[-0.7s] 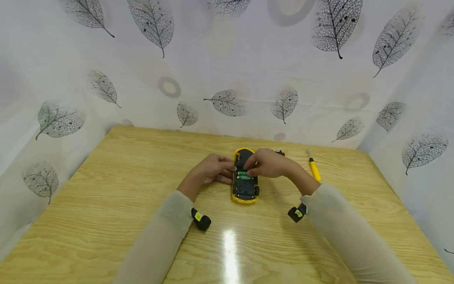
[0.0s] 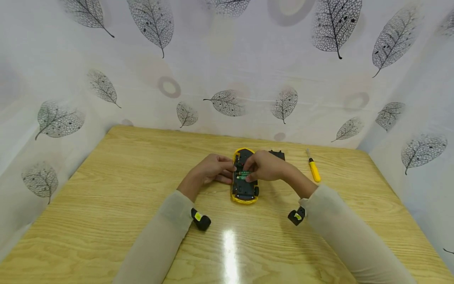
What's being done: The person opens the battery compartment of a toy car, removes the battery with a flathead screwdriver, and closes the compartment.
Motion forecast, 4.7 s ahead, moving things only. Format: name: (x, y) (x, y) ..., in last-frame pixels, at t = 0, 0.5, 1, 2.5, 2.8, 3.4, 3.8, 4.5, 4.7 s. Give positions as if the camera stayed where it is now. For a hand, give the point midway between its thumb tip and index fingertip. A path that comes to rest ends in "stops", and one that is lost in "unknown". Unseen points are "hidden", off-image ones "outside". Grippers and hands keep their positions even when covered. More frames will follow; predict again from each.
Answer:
green battery: (244, 174) (246, 172) (253, 167) (279, 172) stops
right hand: (244, 177) (245, 175) (252, 169) (280, 174) (278, 175) (278, 175) (278, 171) (263, 170) (256, 172)

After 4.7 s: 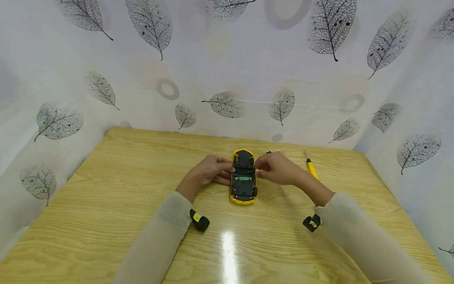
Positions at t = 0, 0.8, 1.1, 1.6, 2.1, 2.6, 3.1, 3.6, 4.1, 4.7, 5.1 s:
green battery: (243, 178) (239, 178) (239, 178) (239, 179) (240, 178) (252, 173) (269, 177) (278, 182) (277, 185) stops
right hand: (254, 173) (240, 179) (239, 180) (238, 182) (239, 180) (251, 175) (268, 179) (277, 184) (276, 187) (277, 187) (278, 178)

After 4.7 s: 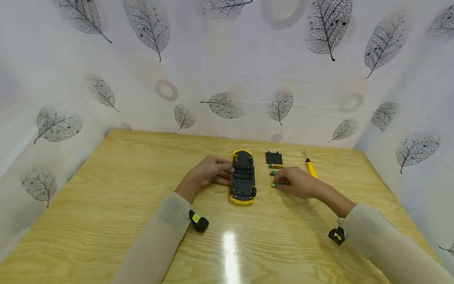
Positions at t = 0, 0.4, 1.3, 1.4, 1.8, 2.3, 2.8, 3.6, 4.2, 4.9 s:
black battery cover: (274, 158) (274, 158) (274, 158) (274, 158) (272, 158) (274, 157) (276, 156) (277, 154) (268, 157) (262, 162)
right hand: (276, 187) (277, 178) (276, 151) (275, 150) (272, 153) (274, 152) (278, 151) (280, 148) (272, 151) (261, 156)

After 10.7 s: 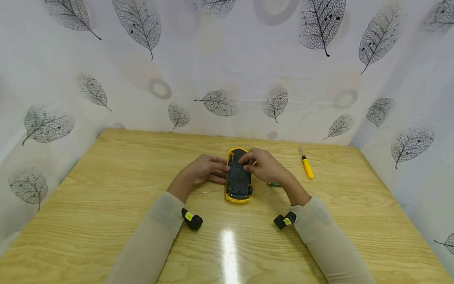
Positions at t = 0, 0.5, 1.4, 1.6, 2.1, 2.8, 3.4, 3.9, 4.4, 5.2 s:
right hand: (241, 166) (240, 167) (242, 168) (242, 168) (242, 169) (242, 170) (243, 169) (243, 166) (242, 173) (236, 191)

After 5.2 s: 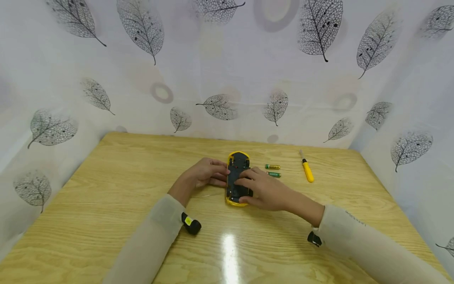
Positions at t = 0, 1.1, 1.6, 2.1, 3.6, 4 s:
left hand: (229, 169) (220, 170) (224, 160) (231, 173) (227, 184) (222, 186)
right hand: (236, 193) (247, 191) (245, 190) (244, 191) (249, 190) (251, 188)

